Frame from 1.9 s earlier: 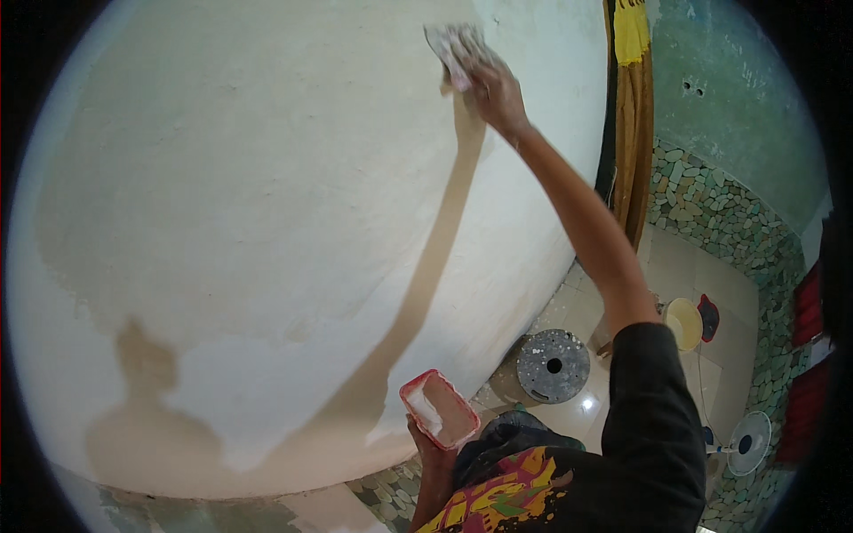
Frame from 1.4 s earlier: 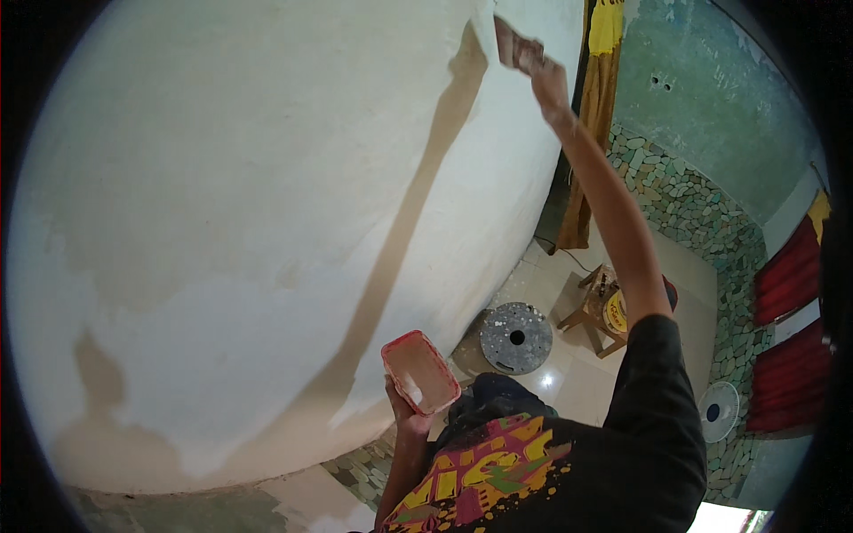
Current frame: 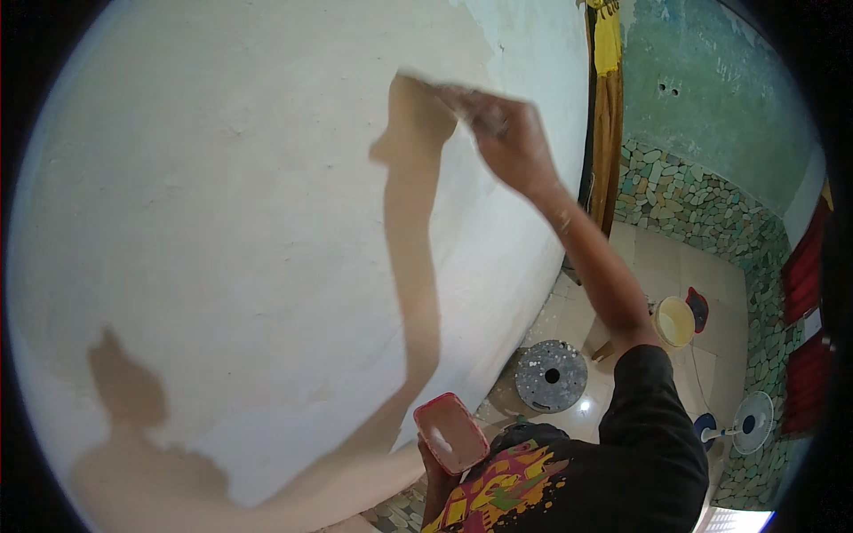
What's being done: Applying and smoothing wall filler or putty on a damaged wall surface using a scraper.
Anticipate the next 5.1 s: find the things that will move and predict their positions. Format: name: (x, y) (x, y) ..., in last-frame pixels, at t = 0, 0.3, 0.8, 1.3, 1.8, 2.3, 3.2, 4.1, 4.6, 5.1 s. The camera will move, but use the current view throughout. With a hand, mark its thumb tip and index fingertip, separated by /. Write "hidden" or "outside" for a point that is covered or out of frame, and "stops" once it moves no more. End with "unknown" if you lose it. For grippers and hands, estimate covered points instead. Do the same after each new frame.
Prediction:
red plastic putty scraper: (450, 96) (445, 31) (488, 122) (490, 147) (440, 139) (483, 158) (467, 199) (449, 127) (471, 166) (482, 148)
red rectangular tub of putty: (450, 433) (450, 430) (455, 425) (452, 434) (461, 431) (461, 433) (462, 431) (467, 433) (473, 434) (472, 441)
left hand: (419, 435)/(446, 416) (417, 430)/(441, 414) (426, 421)/(450, 404) (423, 432)/(442, 418) (431, 428)/(451, 409) (434, 431)/(454, 413) (435, 430)/(456, 410) (442, 434)/(457, 418) (446, 438)/(462, 420) (448, 451)/(465, 427)
right hand: (473, 112)/(445, 85) (463, 49)/(445, 28) (508, 143)/(490, 122) (504, 177)/(494, 150) (476, 163)/(446, 140) (496, 180)/(490, 159) (472, 203)/(459, 178) (453, 163)/(449, 129) (474, 191)/(468, 167) (491, 177)/(482, 152)

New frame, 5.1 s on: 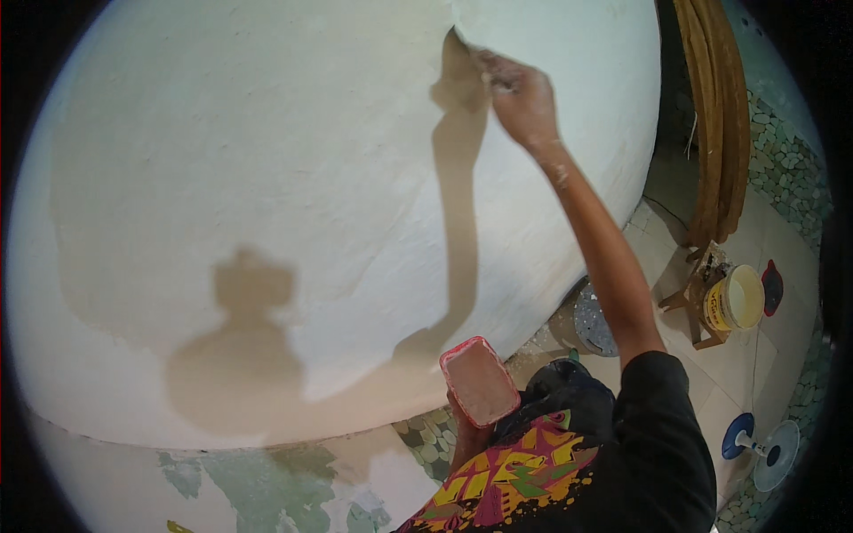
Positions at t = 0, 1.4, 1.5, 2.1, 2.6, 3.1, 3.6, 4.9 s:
red plastic putty scraper: (477, 56) (472, 82) (436, 127) (463, 148) (470, 167) (409, 174) (489, 265) outside
red rectangular tub of putty: (478, 381) (477, 369) (474, 371) (473, 367) (472, 369) (476, 372) (470, 340) (481, 362)
left hand: (448, 387)/(478, 363) (449, 375)/(471, 351) (448, 374)/(469, 350) (448, 371)/(470, 349) (447, 373)/(473, 350) (449, 375)/(470, 351) (435, 353)/(458, 321) (451, 374)/(469, 352)
right hand: (493, 89)/(480, 61) (492, 110)/(471, 85) (469, 139)/(446, 119) (485, 158)/(454, 141) (495, 172)/(467, 153) (437, 182)/(420, 162) (509, 276)/(498, 267) (524, 4)/outside

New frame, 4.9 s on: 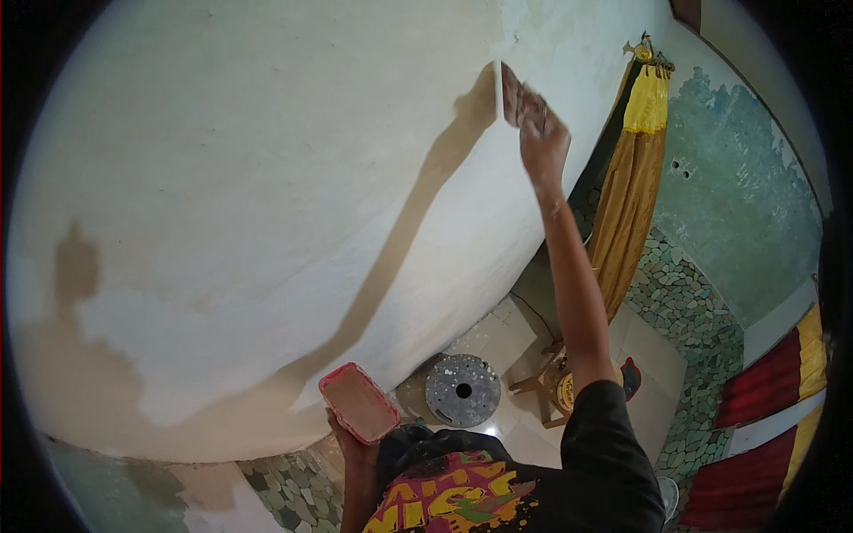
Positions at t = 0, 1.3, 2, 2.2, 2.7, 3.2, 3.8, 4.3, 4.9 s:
red plastic putty scraper: (514, 99) (517, 108) (475, 176) (525, 99) (525, 100) (493, 140) (492, 140) (469, 161) (492, 175)
red rectangular tub of putty: (359, 404) (360, 421) (352, 428) (349, 428) (349, 425) (353, 429) stops
left hand: (328, 410)/(347, 392) (329, 432)/(346, 411) (324, 438)/(338, 417) (321, 440)/(336, 419) (319, 438)/(332, 416) (324, 438)/(339, 416) (323, 437)/(337, 416) (329, 433)/(345, 412) (331, 434)/(348, 414)
right hand: (528, 114)/(528, 98) (512, 119)/(505, 109) (482, 180)/(476, 156) (527, 112)/(521, 100) (521, 115)/(515, 104) (493, 154)/(485, 130) (490, 153)/(486, 138) (470, 180)/(466, 163) (499, 190)/(491, 169)

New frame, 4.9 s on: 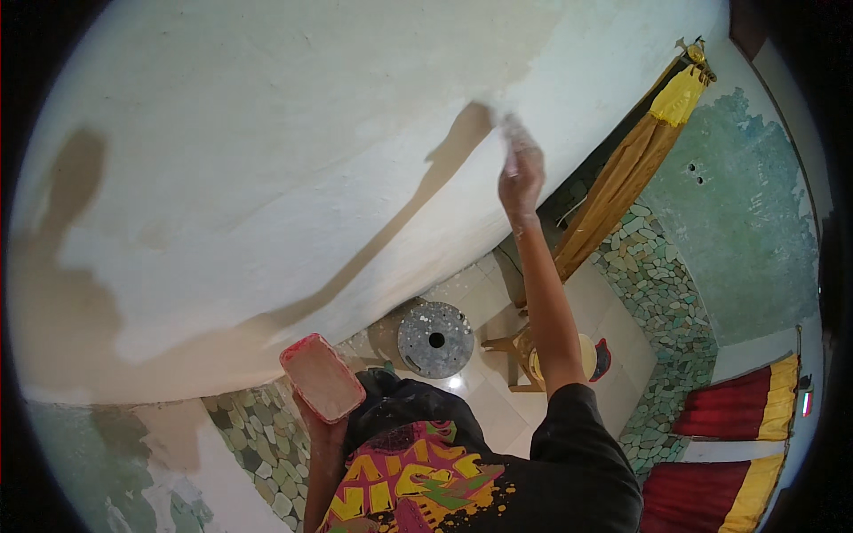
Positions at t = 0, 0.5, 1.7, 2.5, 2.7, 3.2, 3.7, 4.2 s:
red plastic putty scraper: (508, 124) (502, 101) (468, 101) (434, 104) (429, 131) (401, 117) (444, 111) (489, 86)
red rectangular tub of putty: (323, 378) (323, 371) (313, 373) (332, 364) (330, 367) (328, 370) (324, 366) (324, 373)
left hand: (295, 383)/(315, 361) (293, 375)/(315, 355) (286, 373)/(310, 355) (303, 359)/(328, 344) (302, 364)/(327, 346) (301, 365)/(326, 349) (297, 363)/(324, 349) (297, 371)/(324, 355)
right hand: (512, 142)/(508, 117) (513, 108)/(506, 90) (469, 126)/(474, 110) (432, 132)/(436, 100) (421, 154)/(425, 122) (404, 143)/(406, 129) (446, 112)/(446, 113) (477, 127)/(497, 103)

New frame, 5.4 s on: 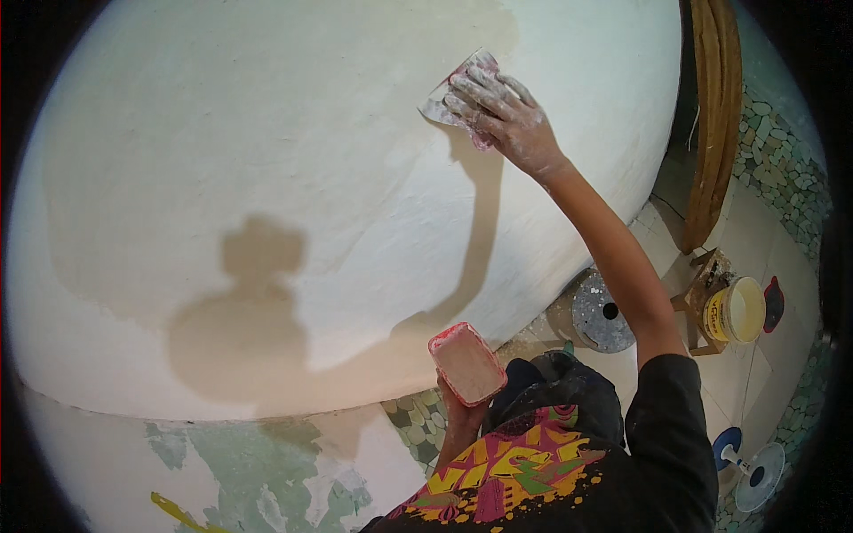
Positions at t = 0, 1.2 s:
red plastic putty scraper: (462, 96) (459, 132)
right hand: (481, 125)/(458, 105) (479, 145)/(459, 122)

